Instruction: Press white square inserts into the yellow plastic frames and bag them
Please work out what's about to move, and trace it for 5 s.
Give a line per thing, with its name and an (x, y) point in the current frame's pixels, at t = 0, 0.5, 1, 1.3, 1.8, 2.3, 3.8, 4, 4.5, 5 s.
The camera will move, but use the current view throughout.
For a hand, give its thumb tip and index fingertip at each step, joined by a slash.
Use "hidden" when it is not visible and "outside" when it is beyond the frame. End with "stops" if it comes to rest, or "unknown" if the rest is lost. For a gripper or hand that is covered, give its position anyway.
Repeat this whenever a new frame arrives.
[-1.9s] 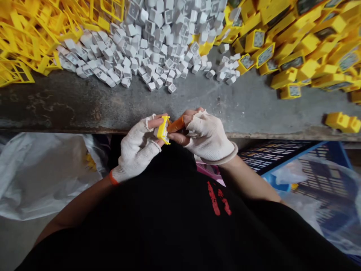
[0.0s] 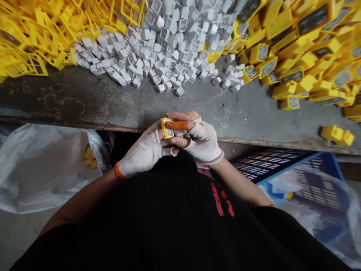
yellow grid frame: (168, 128) (165, 130) (168, 134) (171, 134) (175, 130) (171, 132) (164, 131) (164, 131) (163, 120) (175, 107)
white square insert: hidden hidden hidden hidden hidden hidden (175, 136) (171, 136) (161, 126) (172, 116)
left hand: (168, 126)/(175, 123) (169, 130)/(167, 119) (175, 140)/(170, 122) (173, 139)/(171, 121) (166, 132)/(165, 120) (173, 130)/(171, 125) (168, 138)/(161, 119) (167, 145)/(155, 120) (173, 125)/(164, 109) (187, 105)/(176, 91)
right hand: (168, 142)/(161, 126) (165, 147)/(161, 129) (165, 138)/(164, 134) (174, 135)/(170, 132) (169, 147)/(164, 117) (172, 146)/(162, 125) (174, 145)/(171, 128) (168, 146)/(171, 135) (162, 138)/(161, 129) (177, 125)/(168, 121)

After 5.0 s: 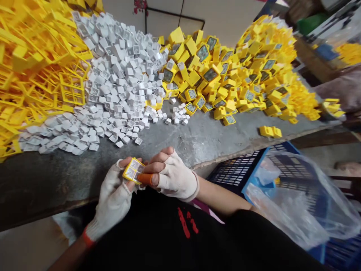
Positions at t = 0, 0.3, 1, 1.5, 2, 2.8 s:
yellow grid frame: (134, 171) (127, 168) (125, 184) (127, 201) (133, 198) (124, 208)
yellow plastic housing: hidden hidden (172, 105) (167, 146) (157, 171) (137, 202)
white square insert: (136, 175) (127, 173) (126, 190) (133, 204) (138, 200) hidden
left hand: (138, 177)/(129, 162) (127, 170)/(123, 158) (123, 189)/(121, 172) (124, 209)/(123, 187) (124, 194)/(128, 185) (121, 207)/(129, 187)
right hand: (142, 184)/(135, 180) (166, 113)/(162, 105) (174, 110)/(167, 96) (171, 142)/(161, 132) (155, 187)/(149, 160) (141, 221)/(127, 190)

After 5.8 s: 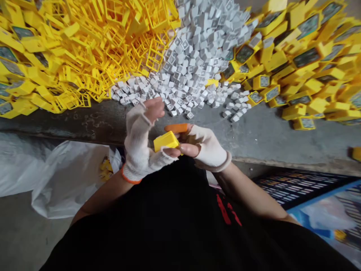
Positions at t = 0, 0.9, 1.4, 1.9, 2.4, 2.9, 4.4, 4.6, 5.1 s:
yellow grid frame: (168, 145) (176, 134) (169, 139) (159, 145) (145, 153) (128, 170) hidden hidden hidden
yellow plastic housing: (165, 140) (174, 131) (167, 134) (156, 138) (141, 145) (126, 162) hidden hidden hidden
left hand: (183, 155)/(171, 115) (174, 134)/(176, 129) unknown
right hand: (174, 152)/(163, 135) (176, 131)/(174, 125) (148, 123)/(152, 120) (154, 111)/(149, 110) (194, 125)/(190, 122) (132, 175)/(131, 155) (161, 61)/(157, 58) (160, 62)/(156, 60) (151, 55)/(153, 60)

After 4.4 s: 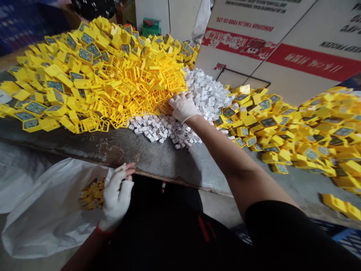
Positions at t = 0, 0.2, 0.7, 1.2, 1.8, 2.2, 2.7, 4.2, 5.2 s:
yellow grid frame: hidden hidden (170, 102) (178, 168) (195, 168) (185, 171) (193, 175) (175, 169) (174, 177)
white square insert: hidden hidden hidden hidden hidden hidden (193, 171) (173, 172) (170, 179)
left hand: (128, 177)/(135, 174) (141, 169)/(147, 167) (157, 164)/(157, 166) (178, 164)/(185, 165) (199, 162)/(193, 160) (185, 164)/(187, 165) (193, 169)/(192, 169) (173, 162)/(171, 162) (171, 168)/(175, 170)
right hand: (173, 107)/(169, 103) (173, 107)/(169, 104) (168, 102)/(167, 105) (182, 182)/(172, 177) (216, 150)/(215, 147) (213, 151)/(210, 147) (194, 172)/(191, 169) (182, 166)/(176, 161) (191, 179)/(179, 173)

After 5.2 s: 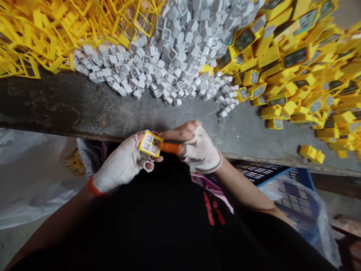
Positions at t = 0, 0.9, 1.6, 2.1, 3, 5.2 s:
yellow grid frame: (151, 144) (159, 141) (162, 145) (158, 133) (160, 141) hidden
yellow plastic housing: hidden hidden hidden (235, 52) (191, 127) hidden
white square insert: (146, 146) (157, 146) (156, 140) (155, 137) (156, 145) hidden
white square insert: hidden (164, 129) (162, 129) (161, 129) (165, 137) hidden
left hand: (147, 132)/(152, 135) (159, 133)/(155, 131) (169, 144)/(160, 135) (157, 126)/(151, 124) (151, 132)/(158, 131) unknown
right hand: (172, 144)/(157, 139) (164, 136)/(163, 129) (163, 140)/(162, 140) (223, 52)/(228, 55) (185, 137)/(184, 114) unknown

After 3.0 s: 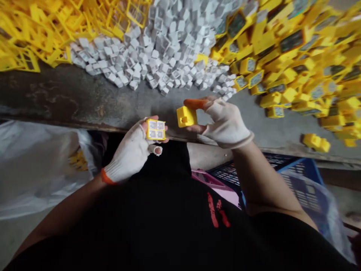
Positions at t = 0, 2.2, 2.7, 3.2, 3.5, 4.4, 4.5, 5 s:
yellow grid frame: hidden hidden hidden (112, 134) (152, 128) (159, 127) (158, 128) (163, 138)
white square insert: hidden hidden hidden hidden hidden (190, 107) (191, 109) (160, 143)

